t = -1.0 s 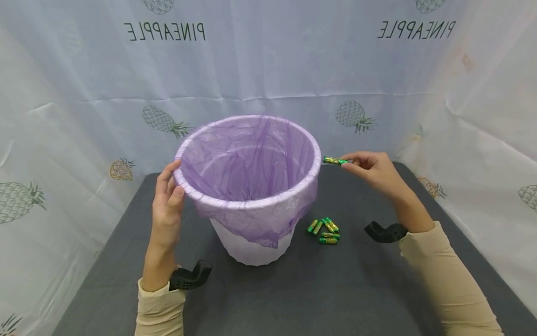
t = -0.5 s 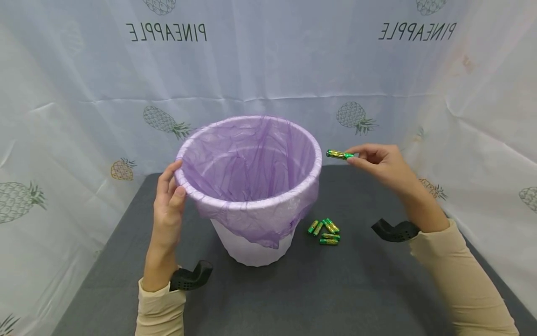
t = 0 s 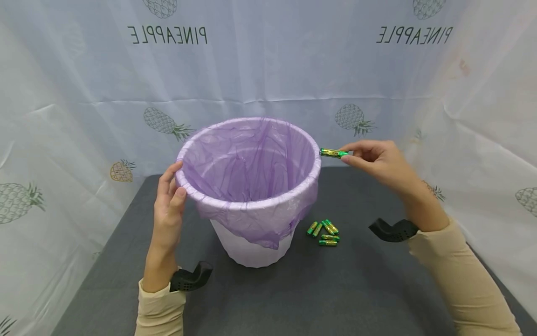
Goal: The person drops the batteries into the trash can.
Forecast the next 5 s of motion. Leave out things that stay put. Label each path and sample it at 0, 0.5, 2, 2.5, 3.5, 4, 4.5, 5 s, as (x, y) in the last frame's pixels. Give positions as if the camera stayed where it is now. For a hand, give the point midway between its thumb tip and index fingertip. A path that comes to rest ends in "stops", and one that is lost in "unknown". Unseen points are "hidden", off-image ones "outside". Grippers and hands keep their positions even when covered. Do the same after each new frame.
green and yellow battery: (334, 153) (322, 152) hidden hidden hidden hidden hidden hidden
right hand: (343, 158) (331, 157) (332, 162) (336, 173) (331, 209) (333, 214) (334, 224) (333, 228)

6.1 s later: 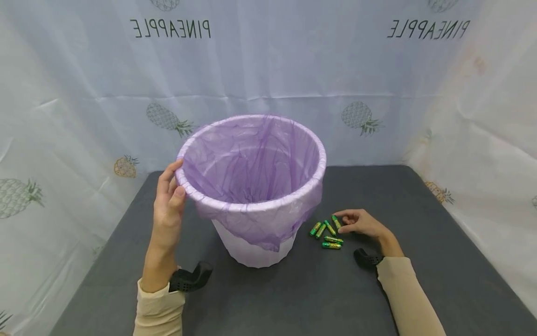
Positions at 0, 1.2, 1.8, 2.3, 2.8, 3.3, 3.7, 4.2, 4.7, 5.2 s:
green and yellow battery: (336, 222) (337, 201) (340, 193) (341, 185) (340, 172) (342, 159) (338, 153) (325, 153) (316, 154) (315, 152)
right hand: (338, 226) (339, 205) (341, 196) (342, 187) (341, 175) (343, 160) (339, 154) (326, 153) (317, 156) (316, 153)

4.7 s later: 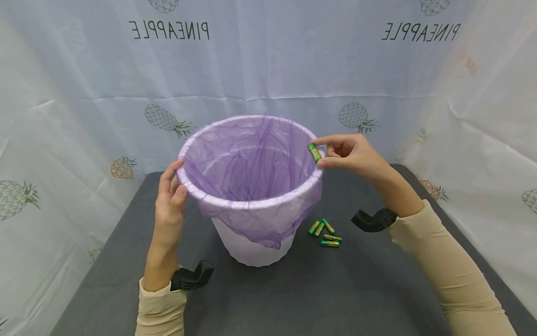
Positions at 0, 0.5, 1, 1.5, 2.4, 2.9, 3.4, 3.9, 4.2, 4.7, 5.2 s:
right hand: (316, 154) (315, 152) (321, 151) (334, 163) (334, 205) (332, 219) (331, 225) stops

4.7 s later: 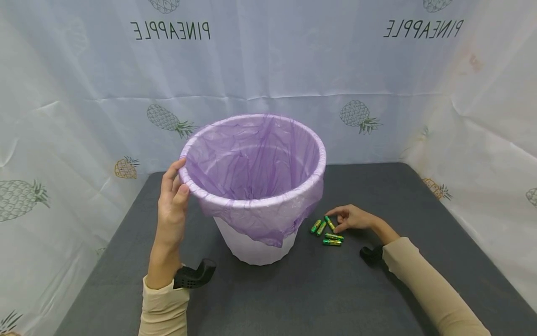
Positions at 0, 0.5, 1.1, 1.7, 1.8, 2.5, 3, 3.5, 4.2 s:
green and yellow battery: (330, 223) (332, 221) (333, 216) (335, 208) (335, 206) (337, 197) (337, 186) (338, 170) (336, 152)
right hand: (332, 225) (333, 224) (335, 219) (338, 211) (338, 209) (340, 199) (342, 188) (342, 171) (338, 153)

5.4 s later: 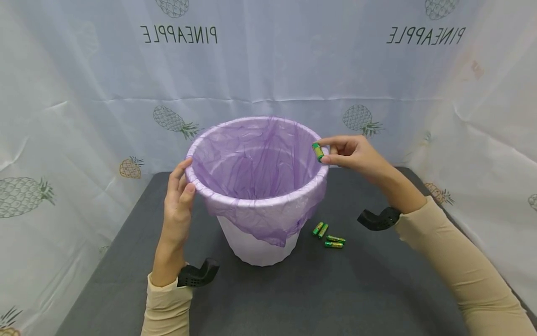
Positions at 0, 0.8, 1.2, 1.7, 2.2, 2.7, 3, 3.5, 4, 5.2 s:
right hand: (321, 153) (321, 152) (333, 153) (344, 171) (343, 192) (341, 203) (341, 210) (343, 222) (342, 231) (342, 239)

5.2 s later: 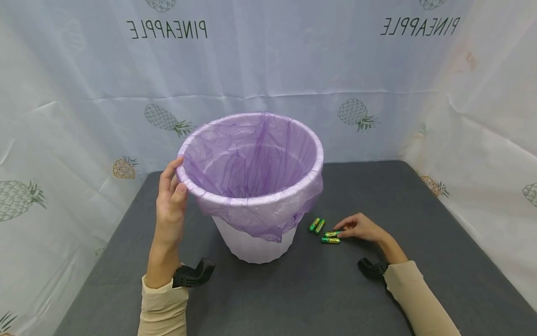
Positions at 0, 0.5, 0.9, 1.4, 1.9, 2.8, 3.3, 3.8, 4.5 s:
green and yellow battery: (334, 233) (334, 233) (335, 231) (334, 225) (335, 221) (336, 205) (337, 193) (339, 183) (338, 166)
right hand: (339, 235) (340, 235) (340, 234) (341, 229) (340, 224) (344, 208) (346, 197) (349, 187) (350, 171)

